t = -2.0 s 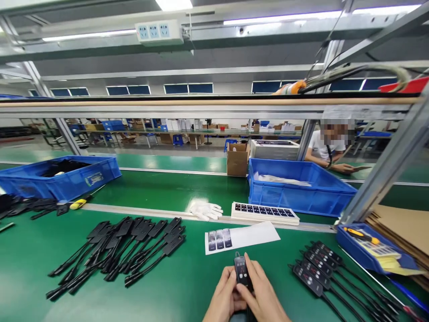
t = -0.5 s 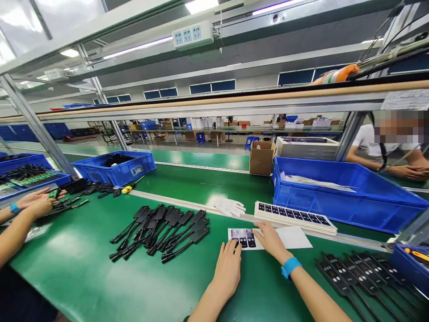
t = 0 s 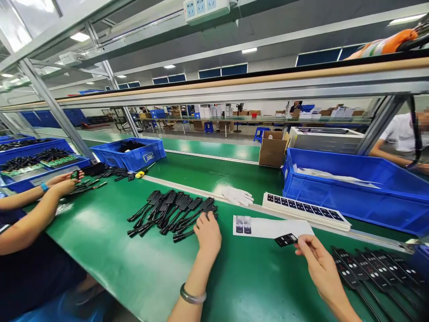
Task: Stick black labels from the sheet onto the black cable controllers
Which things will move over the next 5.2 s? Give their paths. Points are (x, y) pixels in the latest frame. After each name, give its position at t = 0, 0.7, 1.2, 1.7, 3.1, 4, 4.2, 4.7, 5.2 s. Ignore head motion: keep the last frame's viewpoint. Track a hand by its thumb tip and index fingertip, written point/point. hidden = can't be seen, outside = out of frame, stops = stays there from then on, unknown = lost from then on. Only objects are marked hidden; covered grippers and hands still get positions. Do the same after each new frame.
black cable controller: (209, 213) (272, 261) (285, 276) (286, 276) (286, 277) (286, 281) (283, 278) (279, 273) (298, 256)
black button label: (286, 240) (291, 262) (287, 273) (288, 273) (288, 276) (287, 280) (284, 278) (279, 271) (297, 255)
left hand: (216, 225)/(215, 214) (280, 269)/(275, 263) (292, 296)/(288, 271) (293, 296)/(288, 273) (292, 291)/(290, 274) (293, 295)/(290, 277) (283, 281)/(286, 273) (282, 269)/(279, 268) (263, 258)/(269, 247)
right hand: (299, 239)/(296, 242) (301, 257)/(302, 263) (291, 262)/(294, 270) (292, 261)/(296, 269) (290, 264)/(294, 271) (288, 263)/(293, 261) (282, 270)/(283, 254) (283, 273)/(277, 250) (305, 269)/(295, 245)

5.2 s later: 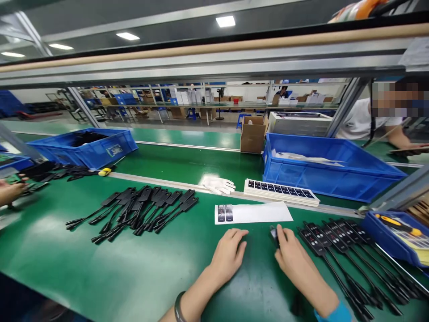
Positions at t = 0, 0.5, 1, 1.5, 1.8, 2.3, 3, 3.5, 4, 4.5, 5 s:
black cable controller: (275, 236) (300, 242) stops
black cable controller: (188, 204) (188, 204) (189, 207) (237, 233) (258, 251) (261, 254) (262, 255) (262, 255) (261, 257) (253, 249) (264, 244)
black button label: (274, 235) (301, 242) stops
black button label: (229, 213) (229, 216) (255, 233) (263, 246) (260, 252) (263, 252) (263, 254) (263, 255) (262, 257) (254, 249) (264, 244)
left hand: (243, 244)/(249, 233) (215, 239)/(223, 217) (192, 214)/(186, 206) (245, 239)/(239, 234) (264, 271)/(259, 251) (266, 274)/(261, 253) (268, 268)/(263, 253) (269, 268)/(262, 255) (261, 261)/(259, 255) (253, 244)/(254, 245) (253, 244)/(254, 233)
right hand: (281, 247)/(273, 226) (232, 207)/(229, 208) (265, 231)/(265, 230) (270, 237)/(269, 239) (264, 240)/(264, 242) (266, 240)/(266, 243) (265, 242)/(264, 243) (265, 244)/(265, 244) (262, 244)/(260, 236) (257, 252)/(253, 230) (269, 252)/(262, 229)

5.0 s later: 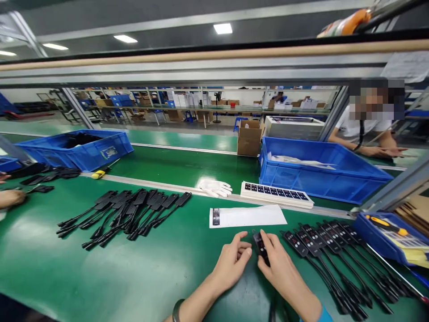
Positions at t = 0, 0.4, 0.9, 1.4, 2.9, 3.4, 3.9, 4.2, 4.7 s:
black cable controller: (261, 247) hidden hidden hidden (287, 246) stops
black cable controller: (183, 199) (183, 199) (183, 199) (192, 202) (257, 263) stops
black button label: (216, 216) (216, 216) (220, 218) (253, 239) (258, 260) (258, 259) (259, 261) stops
left hand: (249, 247)/(251, 236) (253, 262)/(247, 228) unknown
right hand: (265, 255)/(258, 232) (235, 217)/(228, 213) (229, 213)/(226, 217) (264, 237)/(263, 237) (261, 244)/(261, 250) (261, 244)/(262, 250) (260, 245)/(262, 250) (261, 245)/(262, 250) (259, 246)/(262, 237)

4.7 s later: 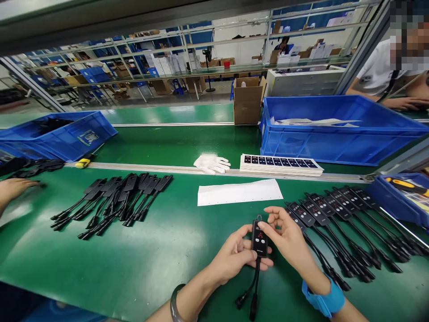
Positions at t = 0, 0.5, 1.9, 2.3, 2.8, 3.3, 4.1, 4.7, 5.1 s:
black cable controller: (304, 215) (304, 215) (304, 215) (284, 219) (281, 223) (282, 232) hidden hidden hidden
black cable controller: (295, 220) (295, 220) (295, 220) (275, 228) (281, 237) (280, 242) hidden hidden hidden
black cable controller: (259, 238) (251, 231) (255, 245) (268, 261) (280, 263) (284, 261) hidden hidden hidden
black button label: (260, 239) (251, 229) (254, 236) (265, 250) (272, 248) hidden hidden hidden hidden
bunch of black cable controllers: hidden hidden hidden hidden (276, 236) (279, 239) (291, 241) (296, 239) (295, 241)
left hand: (263, 253)/(264, 232) (251, 226)/(254, 221) (263, 256)/(258, 220) (270, 265)/(268, 237) (274, 264)/(274, 236) (283, 267)/(283, 219) (301, 280)/(305, 219) (284, 258)/(307, 215) (285, 255)/(303, 213)
right hand: (261, 222)/(264, 213) (255, 230)/(249, 210) (320, 153)/(304, 157) (287, 241)/(273, 225) (298, 249)/(296, 251) (305, 243)/(297, 247) (331, 228)/(325, 229) (330, 237)/(324, 240) (294, 274)/(299, 217)

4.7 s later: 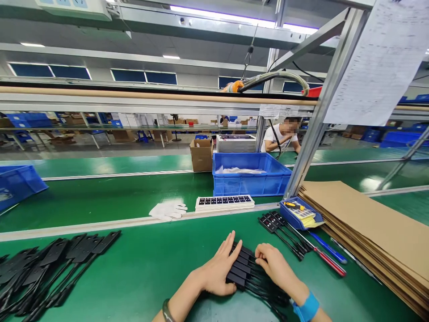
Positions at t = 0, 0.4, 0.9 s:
bunch of black cable controllers: (241, 267) (238, 269) (247, 257)
left hand: (233, 293)/(244, 241) (232, 287)/(240, 240) (260, 279)/(254, 238)
right hand: (263, 257)/(260, 261) (241, 307)/(241, 245) (246, 307)/(257, 243)

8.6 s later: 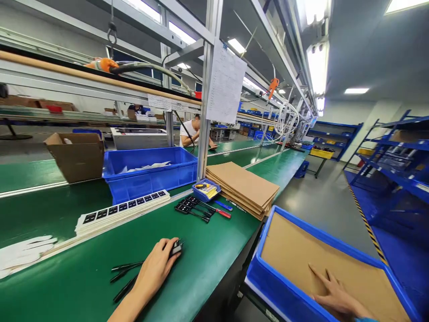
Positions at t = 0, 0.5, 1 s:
bunch of black cable controllers: (173, 250) (137, 264) (120, 291)
left hand: (178, 251)/(180, 241) (139, 260)/(138, 256) (128, 294)/(123, 283)

